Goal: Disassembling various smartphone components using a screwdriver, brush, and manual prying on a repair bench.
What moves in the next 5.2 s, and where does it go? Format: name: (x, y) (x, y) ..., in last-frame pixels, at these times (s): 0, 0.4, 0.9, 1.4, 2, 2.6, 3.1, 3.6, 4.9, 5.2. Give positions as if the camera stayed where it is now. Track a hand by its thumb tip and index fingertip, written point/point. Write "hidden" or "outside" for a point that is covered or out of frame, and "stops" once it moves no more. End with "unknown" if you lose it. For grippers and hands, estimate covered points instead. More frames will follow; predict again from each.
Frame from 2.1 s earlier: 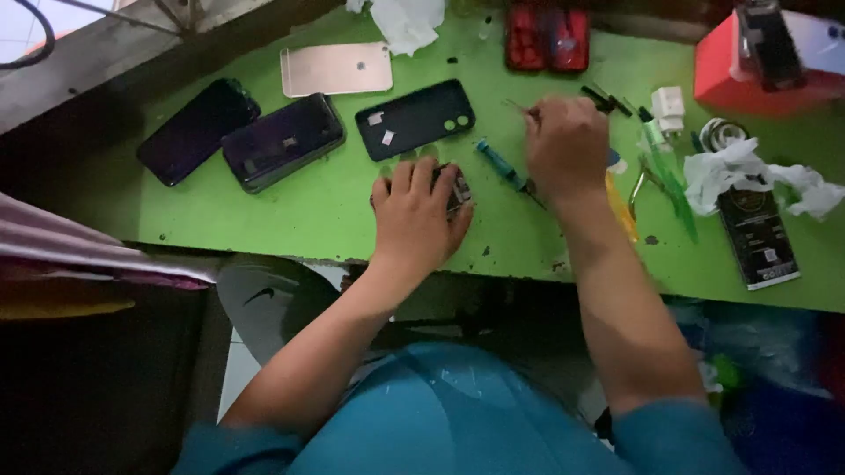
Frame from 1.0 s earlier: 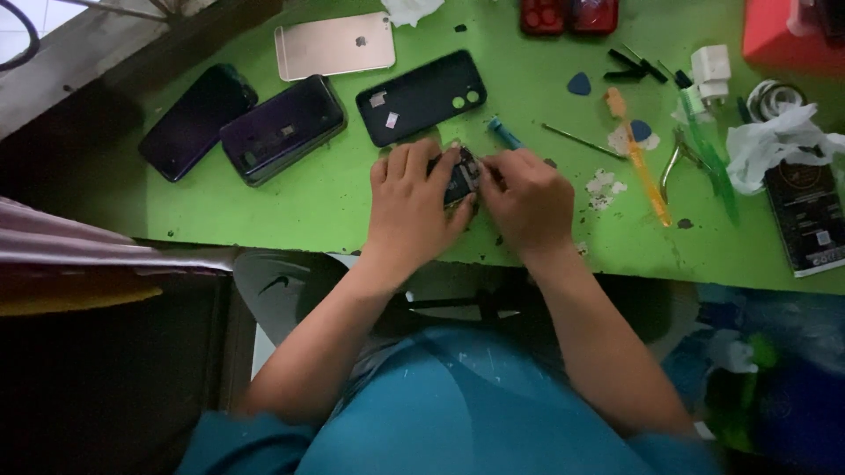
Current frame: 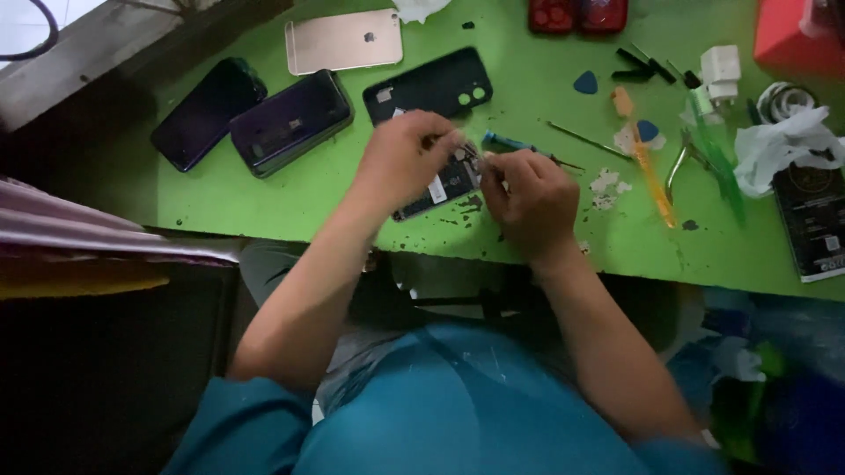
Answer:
opened phone body with exposed battery: (434, 183) (434, 183) (434, 183) (434, 183) (434, 183) (434, 183) (437, 187) (454, 192) stops
phone screen assembly: outside outside outside outside outside outside outside outside (436, 194) (432, 210)
teal precision screwdriver: (527, 149) (527, 149) (514, 153) (497, 167) (514, 151) (520, 141) (528, 148) stops
metal tweezers: (482, 157) (511, 142) (547, 122) stops
left hand: (458, 139)/(457, 137) (410, 80)/(417, 89) (397, 189)/(381, 161) (365, 124)/(363, 108) (389, 108)/(378, 108) (404, 177)/(404, 153) (432, 222)/(418, 156) (438, 220)/(441, 158) (443, 186)/(448, 162) (438, 210)/(438, 173)
right hand: (485, 166)/(494, 170) (534, 138)/(537, 113) (509, 153)/(520, 141) (485, 162)/(498, 155) (511, 146)/(513, 135) (516, 147)/(514, 141) (758, 23)/outside (826, 26)/outside (633, 177)/(641, 175) (639, 173)/(651, 171)

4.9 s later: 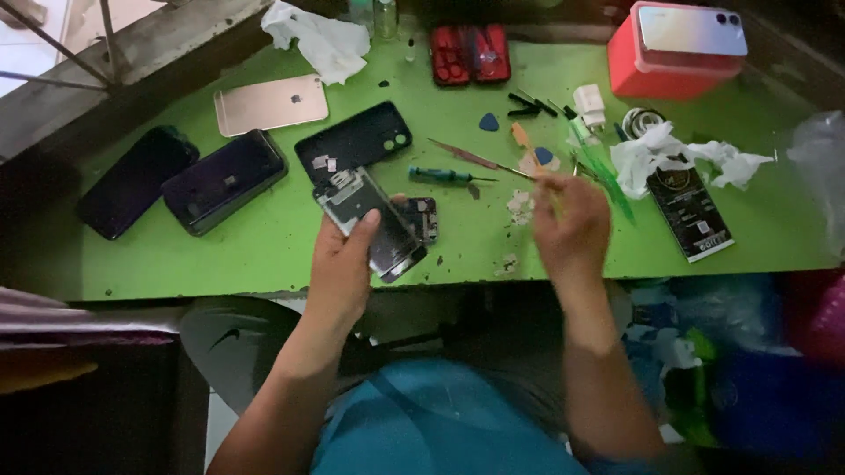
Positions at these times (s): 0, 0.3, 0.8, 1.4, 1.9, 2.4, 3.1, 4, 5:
phone screen assembly: (371, 223) (367, 238) (389, 275) (388, 276) (386, 275) (384, 277) (370, 299) (363, 280) (349, 184)
orange toothbrush: (537, 172) (544, 171) (449, 207) (437, 222) (452, 227) (441, 223) (443, 254) (429, 248) (384, 185)
left hand: (375, 213)/(377, 192) (373, 235)/(369, 202) (383, 240)/(396, 200) (372, 229)/(399, 216) (372, 226)/(398, 214) (370, 230)/(395, 214) (387, 286)/(387, 222) (344, 283)/(361, 209) (341, 204)/(302, 146)
right hand: (537, 188)/(543, 186) (545, 187)/(554, 183) (455, 219)/(454, 205) (451, 243)/(448, 226) (473, 252)/(471, 237) (457, 244)/(455, 232) (453, 266)/(449, 257) (445, 265)/(436, 255) (354, 232)/(382, 210)

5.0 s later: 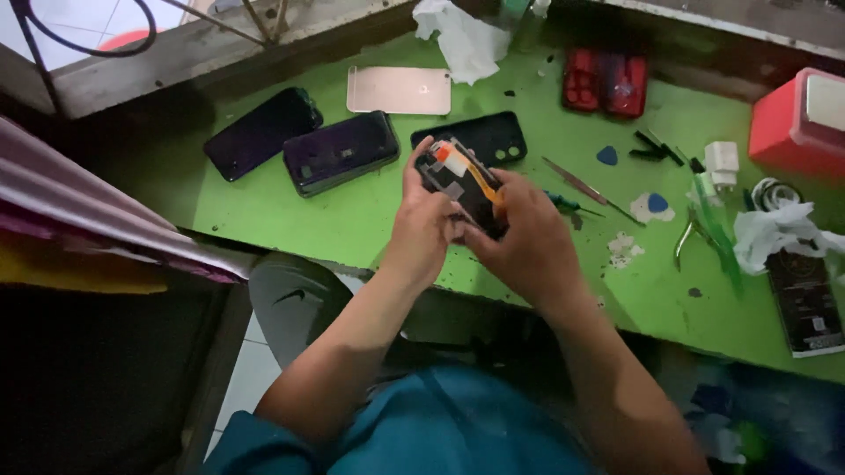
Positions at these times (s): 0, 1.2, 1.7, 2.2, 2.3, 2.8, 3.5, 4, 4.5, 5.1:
phone screen assembly: (462, 185) (501, 138) (501, 138) (501, 138) (501, 138) (501, 138) (501, 138) (501, 138) (501, 138) (535, 127)
orange toothbrush: (488, 193) (489, 243) (493, 240) (488, 247) (500, 241) (500, 232) (503, 233) (625, 184) (610, 170) (610, 170)
left hand: (454, 203)/(429, 137) (456, 252)/(443, 199) (457, 251)/(448, 200) (457, 249)/(448, 200) (456, 248)/(448, 198) (457, 248)/(447, 200) (456, 252)/(447, 199) (463, 251)/(447, 199) (465, 256)/(442, 199) (463, 248)/(446, 195)
right hand: (459, 233)/(493, 219) (497, 262)/(484, 243) (500, 261)/(492, 247) (499, 269)/(491, 255) (512, 260)/(503, 246) (511, 249)/(504, 236) (510, 253)/(506, 244) (631, 205)/(626, 188) (533, 158)/(562, 139) (540, 167)/(579, 123)

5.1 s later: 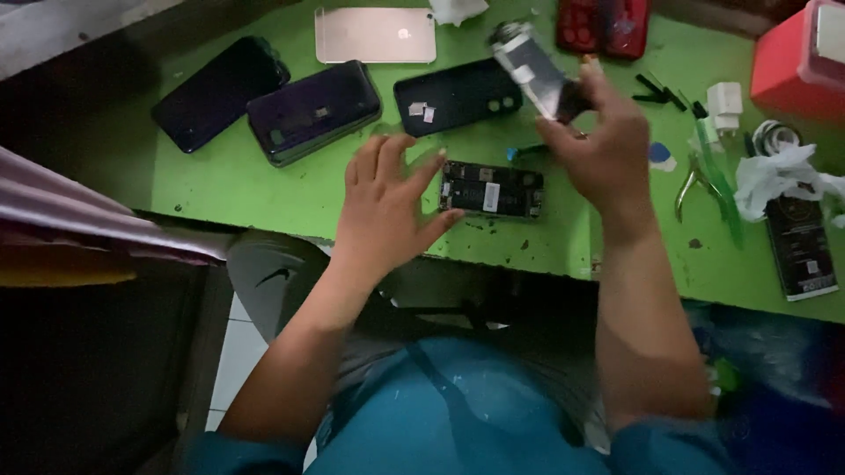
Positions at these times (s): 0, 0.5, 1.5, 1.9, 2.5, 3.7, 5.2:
phone screen assembly: (535, 73) (478, 98) (365, 148) (372, 147) (378, 150) (392, 139) (518, 69)
left hand: (461, 214)/(439, 155) (515, 162)/(523, 46) (398, 170)/(363, 107) (410, 163)/(374, 114) (411, 155)/(343, 106) (431, 151)/(375, 120) (442, 120)/(415, 85)
right hand: (541, 119)/(584, 66) (599, 110)/(509, 131) (528, 213)/(554, 175) (516, 221)/(542, 178) (520, 223)/(543, 179) (519, 218)/(543, 178) (511, 108)/(538, 43)

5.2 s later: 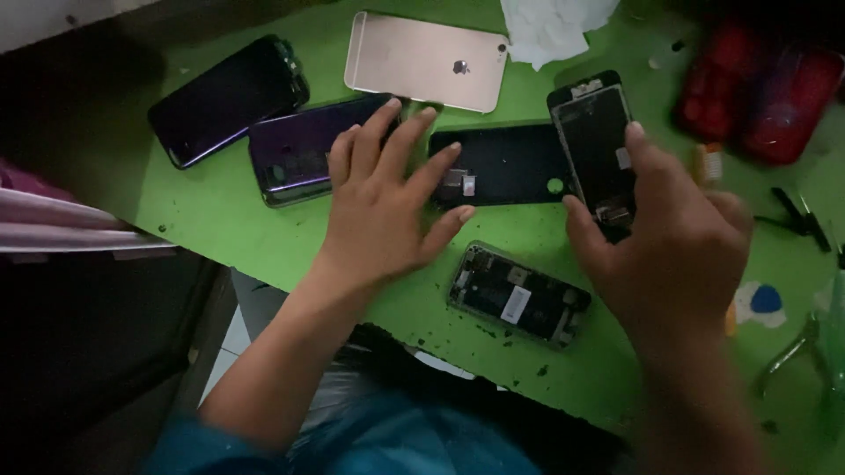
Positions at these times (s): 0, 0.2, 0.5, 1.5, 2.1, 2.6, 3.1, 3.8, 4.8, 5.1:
phone screen assembly: (598, 154) (590, 156) (586, 154) (584, 152) (576, 155) (563, 152) (563, 164) stops
teal precision screwdriver: (637, 275) (637, 275) (637, 275) (637, 275) (637, 275) (637, 275) (637, 275) (633, 271) (576, 396) (568, 407)
left hand: (472, 207)/(452, 146) (475, 191)/(462, 143) (483, 199)/(462, 154) (478, 199)/(451, 144) (477, 196)/(464, 143) (499, 223)/(453, 154) (502, 249)/(453, 157) (476, 213)/(512, 164) (492, 323)/(479, 315) (489, 319)/(479, 317)
right hand: (574, 199)/(639, 131) (572, 198)/(631, 133) (567, 197)/(629, 136) (562, 194)/(622, 132) (554, 195)/(607, 136) (530, 192)/(599, 131) (698, 162)/(687, 126) (649, 256)/(655, 239) (556, 337)/(673, 419) (541, 347)/(644, 429)

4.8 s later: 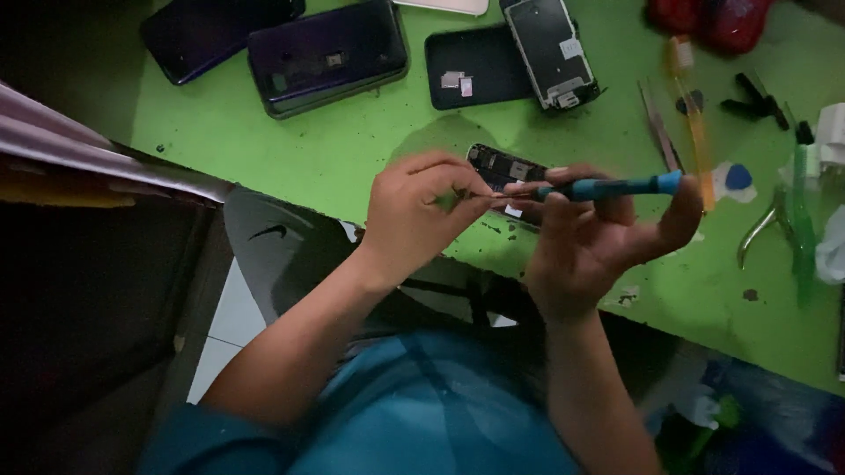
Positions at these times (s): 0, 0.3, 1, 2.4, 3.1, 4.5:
teal precision screwdriver: (594, 189) (584, 197) (574, 191) (499, 167) (480, 179) hidden
left hand: (499, 201)/(487, 194) (496, 200)/(488, 195) (496, 196)/(489, 189) (497, 289)/(465, 205) (498, 289)/(463, 211) (495, 287)/(463, 217)
right hand: (563, 189)/(679, 192) (551, 195)/(656, 201) (546, 192)/(646, 200) (483, 181)/(529, 158) (474, 193)/(482, 155) (445, 175)/(541, 209)

